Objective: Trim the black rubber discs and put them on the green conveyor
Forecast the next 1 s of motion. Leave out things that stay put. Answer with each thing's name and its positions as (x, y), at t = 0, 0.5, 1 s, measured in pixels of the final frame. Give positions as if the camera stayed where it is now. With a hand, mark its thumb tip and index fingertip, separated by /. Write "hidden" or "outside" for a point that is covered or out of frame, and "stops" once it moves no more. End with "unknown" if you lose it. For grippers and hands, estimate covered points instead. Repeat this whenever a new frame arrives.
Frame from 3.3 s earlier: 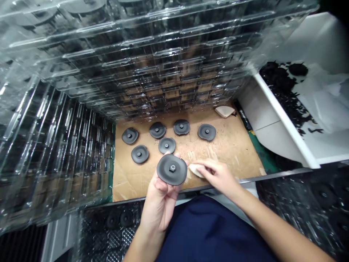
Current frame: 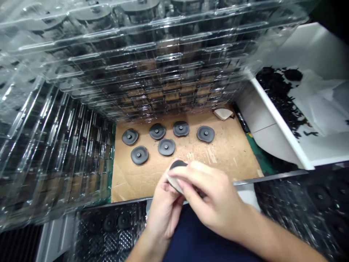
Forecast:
black rubber disc with center hub: (179, 169) (186, 184) (186, 208)
white triangular sponge pad: (175, 183) (203, 193) hidden
left hand: (183, 178)/(179, 161) (184, 186)/(186, 167) (191, 197)/(196, 182)
right hand: (188, 178)/(174, 177) (202, 186)/(191, 189) (186, 190)/(167, 195)

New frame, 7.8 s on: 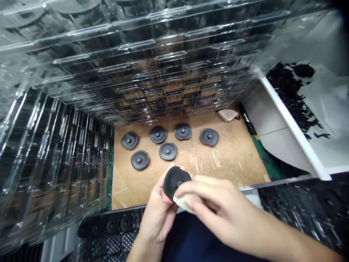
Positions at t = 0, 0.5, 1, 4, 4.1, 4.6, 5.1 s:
black rubber disc with center hub: (177, 184) (188, 200) (204, 222) (185, 204) (185, 204) (179, 183) (197, 231)
white triangular sponge pad: (184, 202) (193, 182) (199, 167) hidden (202, 179) (165, 208) (185, 212)
right hand: (180, 197)/(165, 199) (211, 199)/(190, 199) (204, 167)/(191, 164) (200, 184)/(193, 182) (203, 178)/(194, 173) (189, 218)/(167, 201) (189, 237)/(174, 242)

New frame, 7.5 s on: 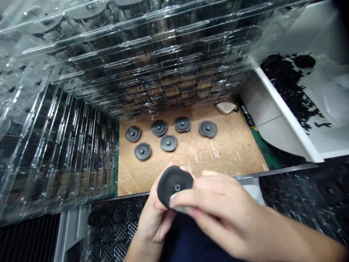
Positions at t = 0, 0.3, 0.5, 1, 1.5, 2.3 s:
black rubber disc with center hub: (175, 187) (179, 190) (173, 188) (181, 186) (184, 184) (189, 181)
white triangular sponge pad: (180, 206) (178, 173) (196, 167) (188, 171) (192, 164) (194, 157)
left hand: (178, 185)/(177, 164) (176, 186)/(180, 162) (153, 194)/(172, 169) (174, 194)/(179, 165) unknown
right hand: (187, 204)/(170, 203) (198, 169)/(178, 176) (200, 161)/(191, 158) (189, 174)/(170, 175) (187, 180)/(165, 189) (210, 171)/(200, 170)

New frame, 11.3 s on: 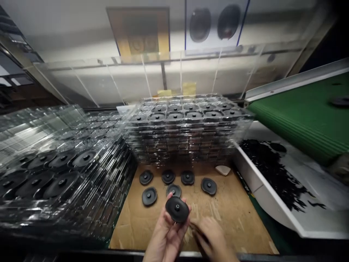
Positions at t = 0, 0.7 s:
black rubber disc with center hub: (177, 209) (182, 197)
white triangular sponge pad: (188, 209) (172, 198)
left hand: (164, 211)/(170, 195) (178, 211)/(182, 199)
right hand: (197, 228)/(190, 224) (183, 207)/(174, 199)

